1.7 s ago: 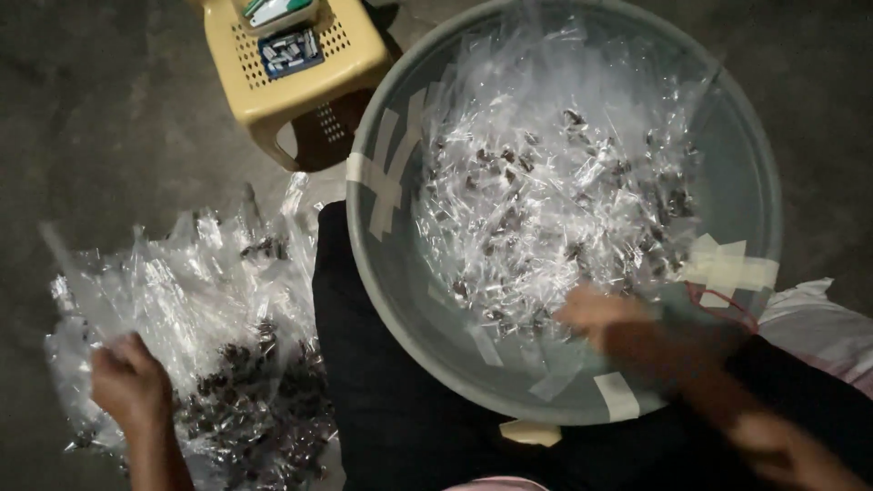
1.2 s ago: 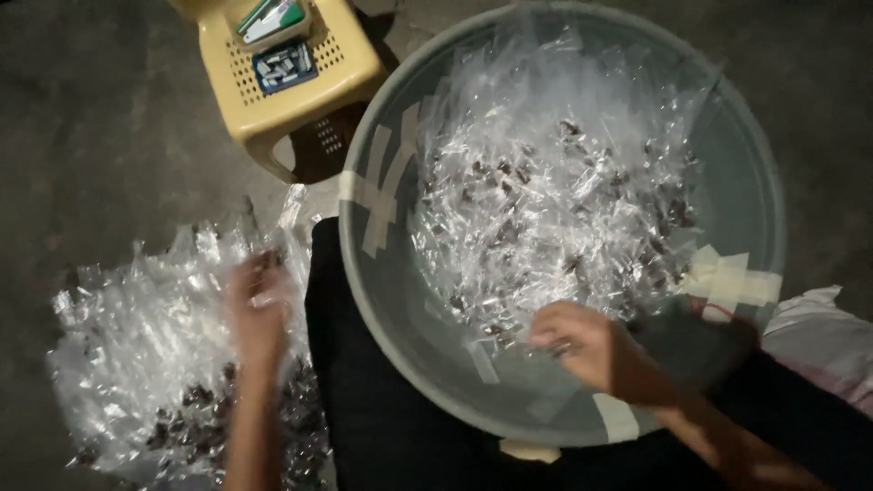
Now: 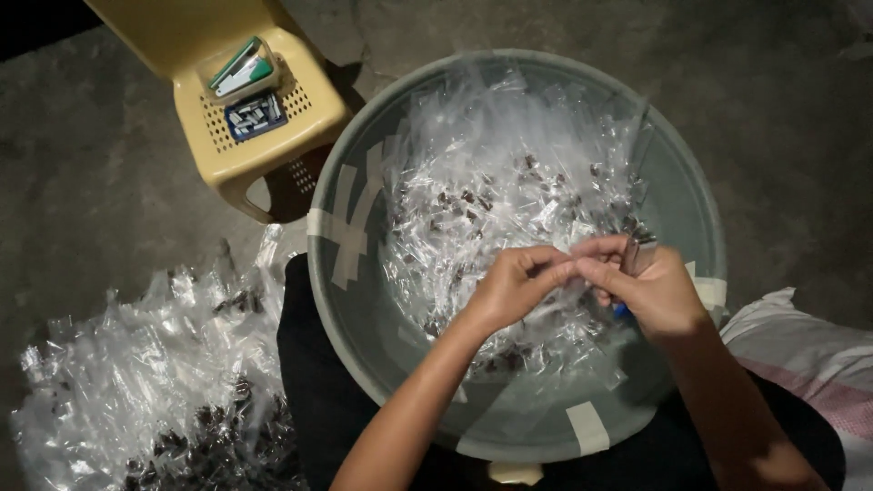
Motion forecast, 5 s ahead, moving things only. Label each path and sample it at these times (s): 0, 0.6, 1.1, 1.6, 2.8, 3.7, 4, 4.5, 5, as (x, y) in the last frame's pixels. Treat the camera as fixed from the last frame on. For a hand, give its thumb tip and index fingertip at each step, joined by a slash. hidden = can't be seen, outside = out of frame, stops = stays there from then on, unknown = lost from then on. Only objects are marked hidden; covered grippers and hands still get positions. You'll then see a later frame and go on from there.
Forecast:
blue and silver stapler: (632, 270) (724, 253) (730, 266) (706, 227) (801, 247) (646, 267) (592, 274) (635, 261) (601, 235)
bunch of clear plastic packets: (573, 293) (631, 274) (638, 254) (610, 244) (652, 276) (573, 287) (527, 292) (532, 296) (523, 273)
left hand: (572, 271)/(574, 271) (492, 215)/(485, 208) (486, 114)/(494, 117) (599, 217)/(591, 198) (585, 328)/(596, 316) (544, 260)/(544, 256) (506, 241)/(500, 226) (500, 254)/(490, 206) (529, 278)/(542, 294)
right hand: (585, 267)/(583, 246) (676, 265)/(679, 257) (669, 269)/(675, 258) (655, 222)/(648, 177) (732, 237)/(734, 229) (604, 273)/(605, 269) (549, 283)/(547, 278) (562, 285)/(560, 229) (543, 250)/(543, 235)

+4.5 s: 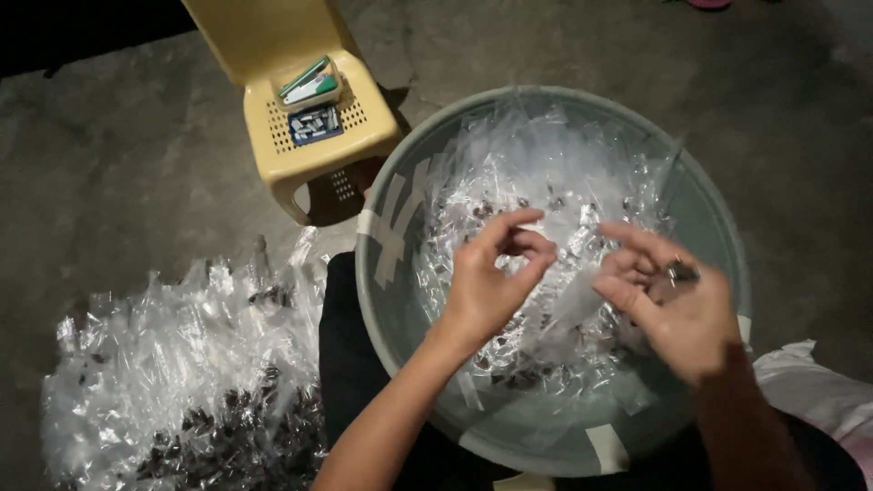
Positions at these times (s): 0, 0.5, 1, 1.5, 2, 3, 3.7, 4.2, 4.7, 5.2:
blue and silver stapler: (675, 277) (644, 251) (595, 259) (698, 243) (575, 295) (638, 235) (733, 211) (705, 206) (682, 230) (698, 215)
bunch of clear plastic packets: (573, 303) (565, 281) (549, 288) hidden hidden hidden hidden hidden hidden hidden
bunch of clear plastic packets: hidden hidden hidden hidden hidden hidden (661, 229) (633, 234) (616, 254) (612, 246)
left hand: (549, 259)/(544, 215) (572, 285)/(580, 303) (543, 290)/(545, 311) (340, 338)/(352, 331) (184, 409)/(145, 421) (613, 217)/(570, 182) (621, 172)/(615, 158) (611, 217)/(603, 199) (594, 225)/(601, 220) (569, 238)/(582, 239)
right hand: (602, 294)/(604, 243) (586, 261)/(588, 247) (613, 216)/(562, 236) (694, 205)/(686, 221) (562, 297)/(574, 290) (620, 236)/(627, 237) (682, 196)/(682, 189) (668, 179)/(664, 172) (638, 221)/(643, 210) (649, 209)/(651, 199)

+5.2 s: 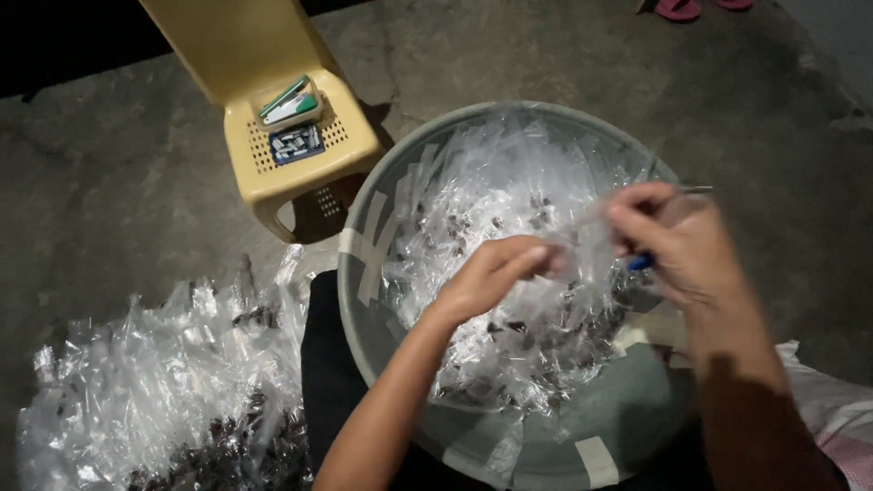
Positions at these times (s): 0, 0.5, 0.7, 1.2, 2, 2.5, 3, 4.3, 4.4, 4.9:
blue and silver stapler: (666, 228) (643, 246) (603, 235) (606, 231) (573, 248) (718, 227) (654, 254) (657, 239) (662, 241) (708, 214)
bunch of clear plastic packets: (584, 259) (553, 287) (541, 298) (542, 270) (535, 287) hidden hidden hidden hidden hidden
bunch of clear plastic packets: hidden hidden hidden hidden hidden hidden hidden (600, 244) (601, 250) (619, 260)
left hand: (541, 252)/(555, 252) (485, 203)/(528, 211) (489, 204)/(539, 199) (564, 282)/(563, 230) (536, 284)/(539, 310) (251, 368)/(268, 372) unknown
right hand: (618, 222)/(620, 212) (577, 273)/(575, 258) (547, 277)/(537, 228) (544, 245)/(558, 232) (592, 188)/(550, 231) (728, 183)/(711, 205) (634, 256)/(642, 262) (626, 212)/(622, 205) (631, 210)/(630, 202) (664, 206)/(661, 190)

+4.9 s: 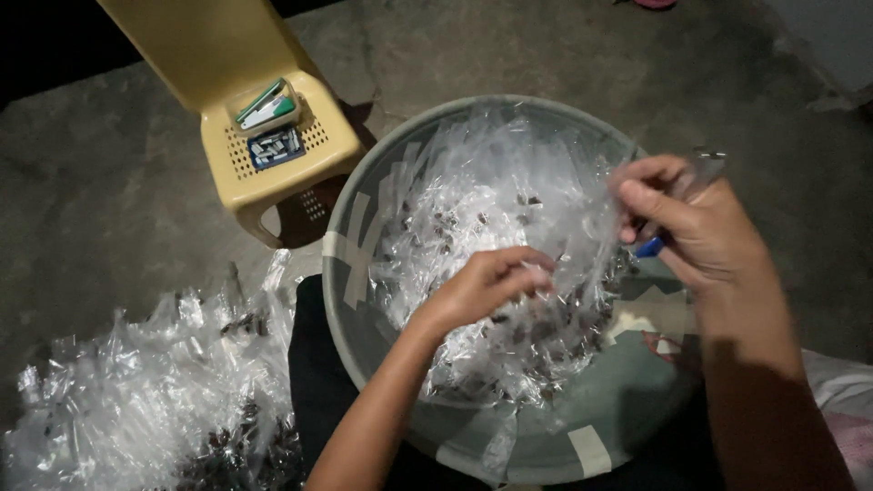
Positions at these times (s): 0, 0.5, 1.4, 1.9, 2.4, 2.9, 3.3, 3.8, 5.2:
blue and silver stapler: (679, 202) (637, 242) (833, 255) (730, 263) (669, 258) (631, 251) (582, 262) (651, 253) (822, 320)
bunch of clear plastic packets: (595, 252) (577, 290) (712, 240) (656, 279) (589, 290) (566, 273) (546, 298) hidden hidden
left hand: (540, 279)/(551, 267) (533, 258)/(550, 226) (598, 272)/(578, 256) (601, 240)/(609, 206) (561, 301)/(587, 266) (553, 280)/(564, 311) (547, 301)/(548, 325) (233, 367)/(241, 370) (617, 215)/(549, 206)
right hand: (635, 196)/(632, 181) (590, 250)/(575, 203) (765, 234)/(774, 243) (691, 256)/(685, 236) (623, 249)/(624, 240) (601, 215)/(601, 205) (587, 206)/(559, 257) (632, 230)/(631, 248) (737, 315)/(735, 300)

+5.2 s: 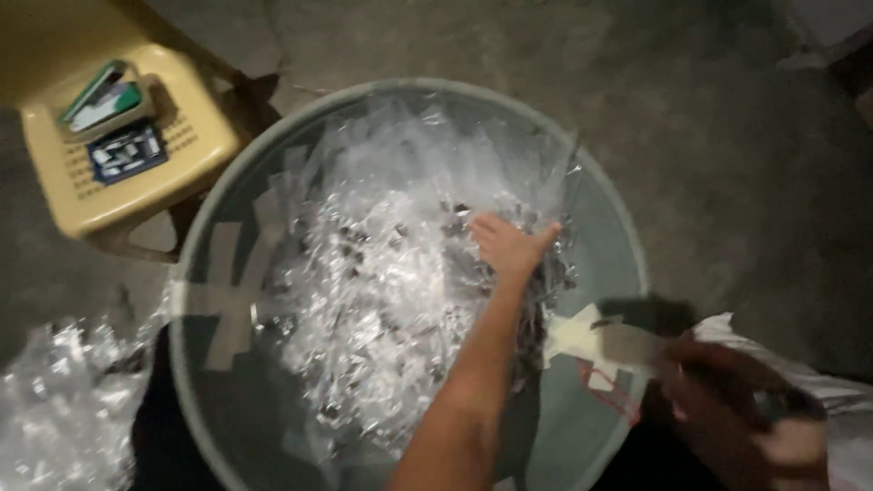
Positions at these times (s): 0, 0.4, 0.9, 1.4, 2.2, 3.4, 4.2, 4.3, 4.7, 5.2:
blue and silver stapler: (777, 406) (808, 437) (723, 363) (651, 362) (560, 398) (721, 476) (491, 458) (553, 432) (549, 435) (545, 437)
bunch of clear plastic packets: (628, 348) (625, 352) (623, 382) (570, 378) (463, 407) (550, 341) (374, 469) (447, 439) (622, 398) (446, 451)
large handful of clear plastic packets: (498, 218) (485, 214) (427, 280) (405, 292) hidden hidden hidden hidden hidden hidden
left hand: (554, 227)/(478, 217) (501, 232)/(486, 233) (427, 330)/(434, 307) (380, 334)/(331, 307) (365, 325)/(365, 288) (336, 362)/(340, 352) outside/(405, 426) (451, 477)/(477, 430) (432, 388)/(414, 353) (417, 381)/(429, 363)
right hand: (676, 390)/(675, 366) (688, 420)/(697, 389) (665, 332)/(671, 318) (594, 341)/(595, 325) (487, 385)/(489, 345) (682, 378)/(700, 361) (415, 451)/(414, 428) (475, 420)/(470, 394) (738, 400)/(735, 387) (481, 436)/(480, 351)

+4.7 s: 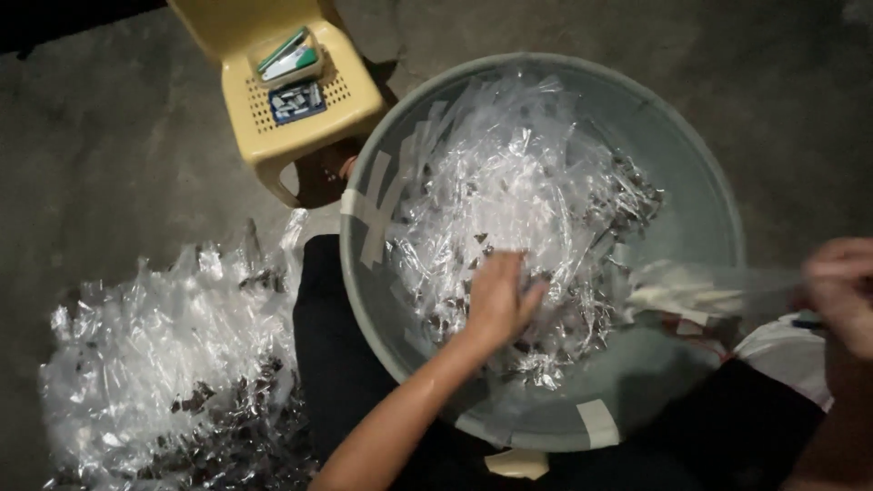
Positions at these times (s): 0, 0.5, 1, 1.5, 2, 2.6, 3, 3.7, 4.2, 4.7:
blue and silver stapler: (683, 262) (673, 275) (644, 241) (585, 254) (624, 225) (614, 257) (623, 259) (638, 240) (645, 251) (796, 268)
bunch of clear plastic packets: (716, 291) (588, 290) (562, 271) (531, 268) (532, 315) (127, 421) hidden hidden hidden hidden
bunch of clear plastic packets: hidden hidden hidden hidden hidden hidden hidden (571, 256) (565, 277) (674, 286)
left hand: (544, 287)/(528, 261) (569, 241)/(574, 233) (576, 275)/(582, 291) (531, 264)/(537, 287) (500, 352)/(508, 359) (154, 396)/(115, 401) (523, 219)/(496, 200) (551, 217)/(556, 210) (549, 245)/(575, 270) (517, 332)/(521, 328)
right hand: (821, 283)/(819, 273) (623, 272)/(622, 221) (573, 244)/(588, 231) (587, 214)/(549, 210) (621, 176)/(611, 212) (595, 252)/(607, 261) (600, 245)/(604, 242) (589, 229)/(592, 199) (594, 235)/(596, 213) (753, 249)/(753, 234)

